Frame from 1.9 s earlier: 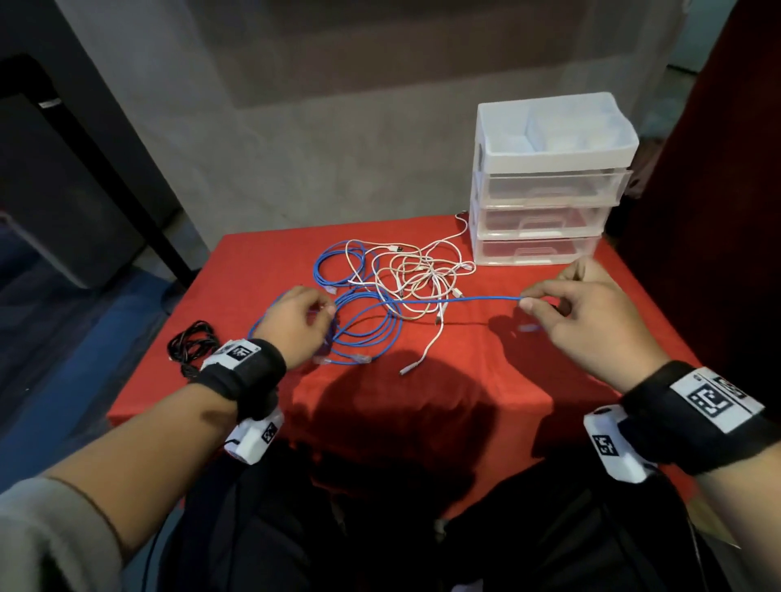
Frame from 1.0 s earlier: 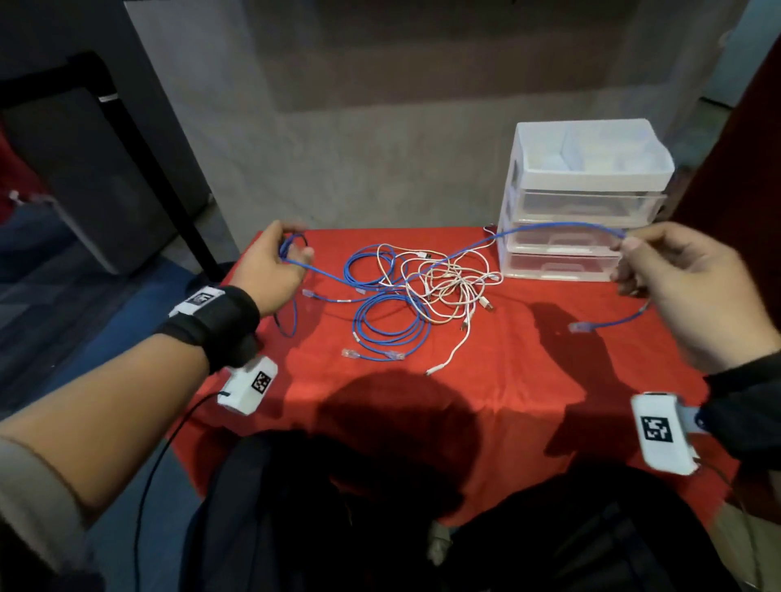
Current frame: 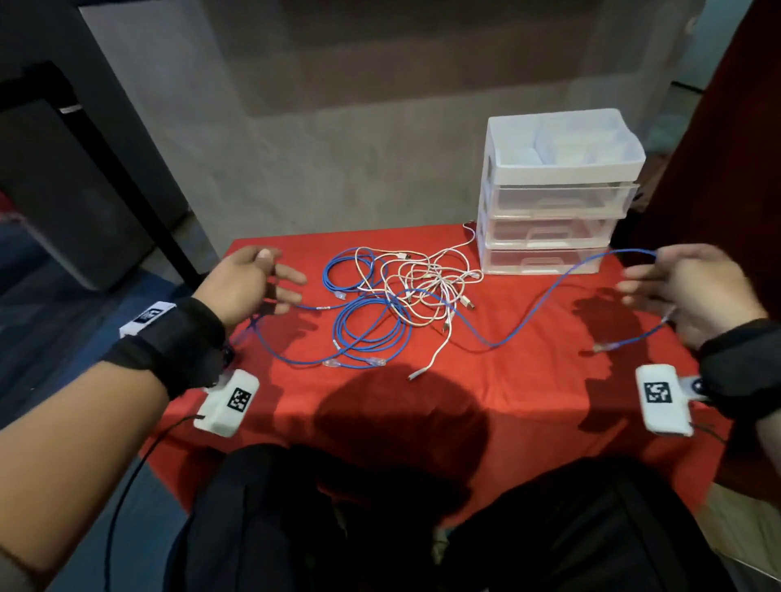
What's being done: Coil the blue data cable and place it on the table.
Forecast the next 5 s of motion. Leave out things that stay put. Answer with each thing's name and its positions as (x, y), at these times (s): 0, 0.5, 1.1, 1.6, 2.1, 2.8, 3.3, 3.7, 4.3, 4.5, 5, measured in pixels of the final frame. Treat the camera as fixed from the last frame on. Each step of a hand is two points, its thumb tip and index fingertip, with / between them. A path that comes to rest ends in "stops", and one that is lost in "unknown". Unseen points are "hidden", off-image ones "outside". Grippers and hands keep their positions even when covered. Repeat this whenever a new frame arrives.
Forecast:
blue data cable: (445, 312) (419, 284) (441, 317) (427, 326) (435, 340) (442, 327) (493, 375) (440, 310) (440, 291) (431, 284) (443, 291)
left hand: (269, 248)/(285, 255) (355, 215)/(391, 199) (383, 273)/(405, 268) (397, 266)/(407, 296) (410, 275)/(412, 308) (385, 280)/(434, 262) (465, 302)/(475, 296) (389, 236)/(393, 258) (380, 257)/(391, 276) (366, 247)/(379, 266) (412, 300)/(434, 306)
right hand: (667, 266)/(661, 249) (481, 278)/(482, 246) (468, 254)/(462, 254) (450, 270)/(455, 235) (455, 291)/(440, 283) (471, 263)/(459, 258) (465, 283)/(447, 271) (508, 284)/(449, 304) (579, 199)/(562, 231) (565, 234)/(555, 259) (467, 303)/(458, 304)

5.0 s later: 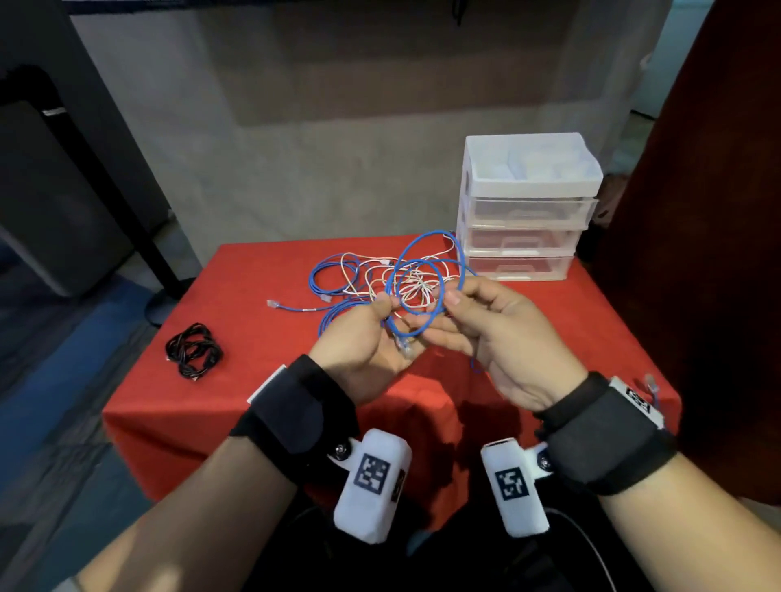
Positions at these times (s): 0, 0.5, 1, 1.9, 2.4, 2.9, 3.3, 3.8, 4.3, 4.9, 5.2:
blue data cable: (423, 287) (429, 332) (432, 348) (416, 316) (432, 325) (421, 344) (391, 313) (399, 303) (418, 341) (391, 322) (321, 274)
left hand: (395, 296)/(416, 300) (399, 287)/(413, 289) (414, 300)/(418, 325) (389, 300)/(414, 313) (407, 270)/(415, 276) (406, 286)/(406, 313) (353, 281)/(364, 296) (362, 282)/(372, 290) (405, 287)/(418, 304) (370, 269)/(379, 300) (277, 231)/(298, 253)
right hand: (445, 298)/(437, 298) (447, 292)/(438, 286) (480, 237)/(471, 259) (446, 299)/(438, 319) (436, 300)/(426, 308) (445, 303)/(437, 305) (460, 300)/(457, 316) (427, 326)/(421, 343) (440, 288)/(415, 314) (437, 320)/(428, 326) (467, 387)/(466, 400)

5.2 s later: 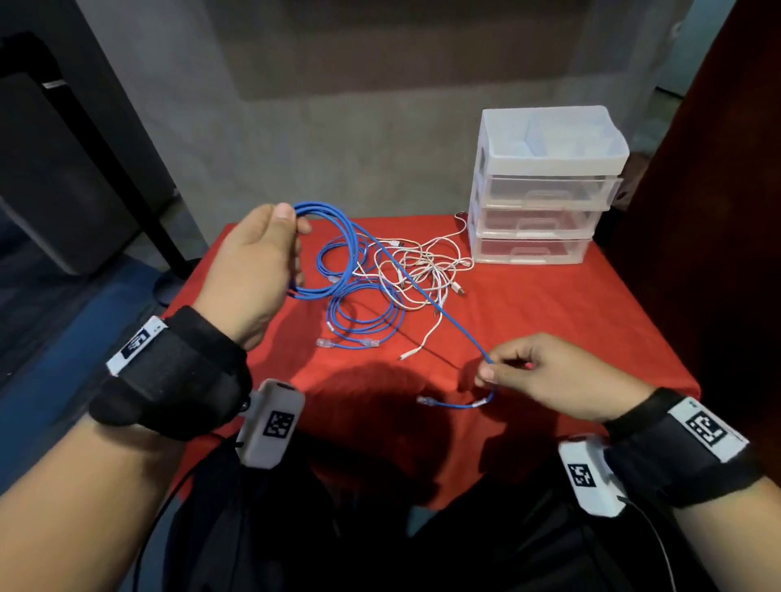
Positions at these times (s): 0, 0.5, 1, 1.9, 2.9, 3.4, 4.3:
blue data cable: (332, 254) (388, 266) (415, 280) (343, 252) (420, 277) (416, 331) (413, 333)
left hand: (286, 208)/(308, 232) (334, 236)/(356, 257) (370, 247)/(388, 273) (290, 228)/(313, 240) (372, 270)/(390, 276) (402, 270)/(411, 300) (398, 300)/(399, 325)
right hand: (481, 373)/(480, 386) (501, 253)/(482, 268) (467, 267)/(454, 268) (505, 286)/(495, 285) (408, 315)/(400, 298) (468, 288)/(453, 247) (446, 308)/(439, 299)

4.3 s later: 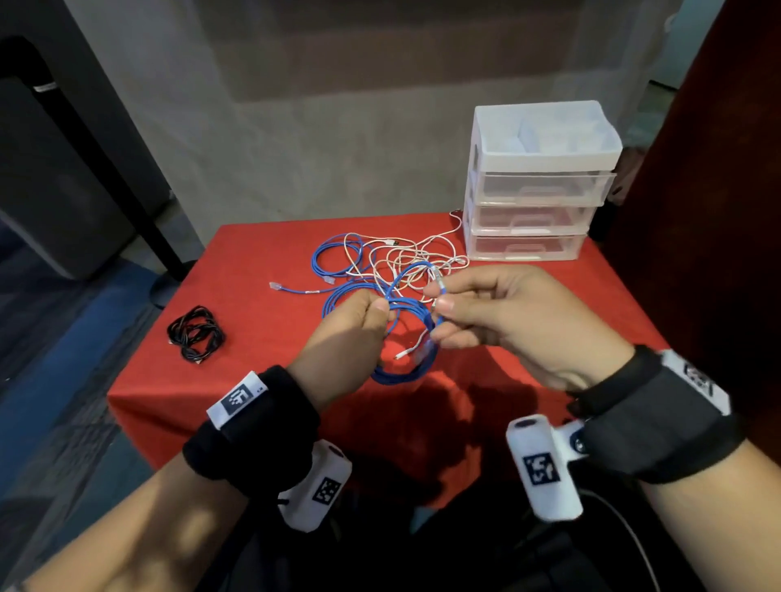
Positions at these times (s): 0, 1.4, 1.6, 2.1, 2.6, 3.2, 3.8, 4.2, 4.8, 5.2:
blue data cable: (405, 332) (374, 284) (382, 275) (388, 280) (402, 287) (409, 291) (398, 305) (407, 312) (414, 299) (421, 284)
left hand: (389, 299)/(392, 325) (328, 254)/(356, 265) (333, 254)/(361, 265) (342, 261)/(368, 273) (367, 283)/(384, 294) (405, 316)/(406, 271) (398, 330)/(404, 280) (415, 355)/(417, 305) (413, 338)/(412, 307) (415, 325)/(410, 294)
right hand: (438, 307)/(431, 297) (413, 340)/(406, 340) (411, 321)/(410, 309) (419, 328)/(419, 321) (414, 298)/(418, 296) (433, 330)/(422, 306) (423, 345)/(408, 321) (436, 340)/(419, 319) (439, 340)/(422, 317) (457, 314)/(450, 299)

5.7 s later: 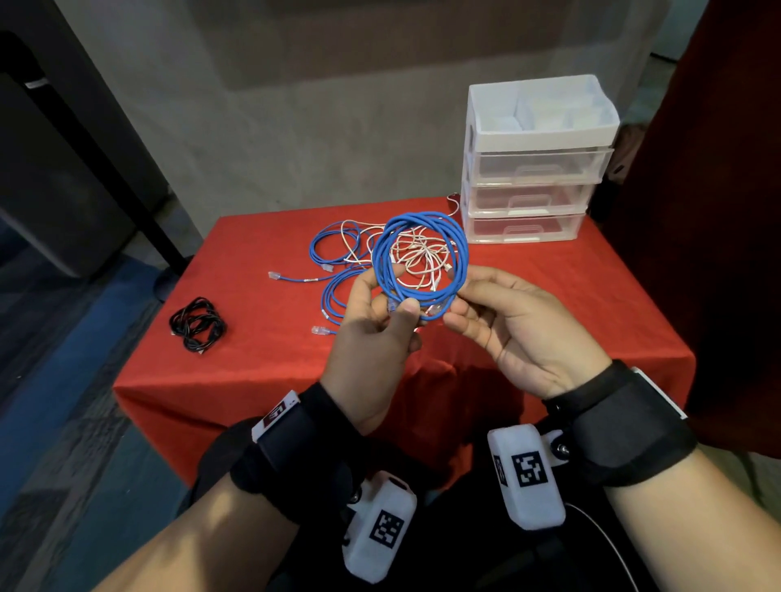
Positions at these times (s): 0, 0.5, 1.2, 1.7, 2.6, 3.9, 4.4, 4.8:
blue data cable: (420, 265) (434, 264) (419, 275) (256, 301) (194, 312) stops
blue data cable: (342, 297) (342, 297) (342, 297) (342, 297) (317, 306) (431, 338) (385, 303) (402, 304)
left hand: (419, 303)/(407, 271) (427, 303)/(411, 275) (389, 282)/(405, 286) (246, 301)/(248, 307) (270, 296)/(271, 278) (323, 272)/(342, 281) (240, 260)/(254, 257) (295, 274)/(294, 269)
right hand: (459, 283)/(447, 273) (452, 295)/(442, 290) (444, 286)/(434, 275) (405, 334)/(409, 339) (360, 303)/(355, 308) (459, 277)/(455, 288) (559, 230)/(551, 227) (532, 231)/(525, 227)

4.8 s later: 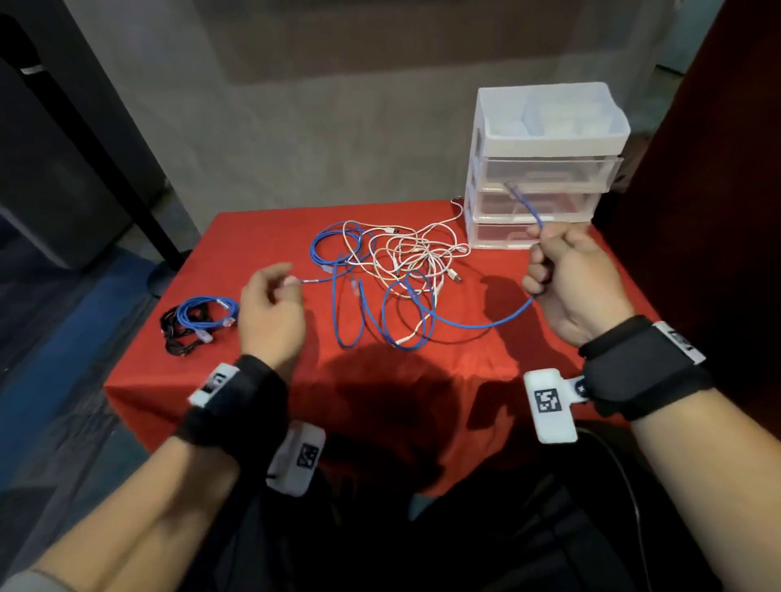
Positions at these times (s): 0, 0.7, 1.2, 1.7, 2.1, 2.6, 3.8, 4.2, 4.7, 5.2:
blue data cable: (409, 312) (416, 332) (402, 360) (391, 351) (397, 353) (396, 303) (422, 302) (403, 294) (404, 304) (389, 330)
left hand: (298, 276)/(296, 270) (384, 293)/(394, 290) (408, 288)/(406, 319) (388, 299)/(388, 337) (358, 299)/(362, 335) (350, 277)/(362, 301) (309, 273)/(323, 294) (305, 269)/(322, 287) (351, 302)/(377, 311) (328, 282)/(345, 304)
right hand: (541, 240)/(535, 236) (457, 293)/(442, 295) (424, 302)/(420, 318) (414, 333)/(414, 336) (428, 321)/(435, 332) (456, 281)/(451, 282) (550, 258)/(541, 260) (487, 298)/(495, 270) (400, 350)/(393, 337) (443, 318)/(430, 311)

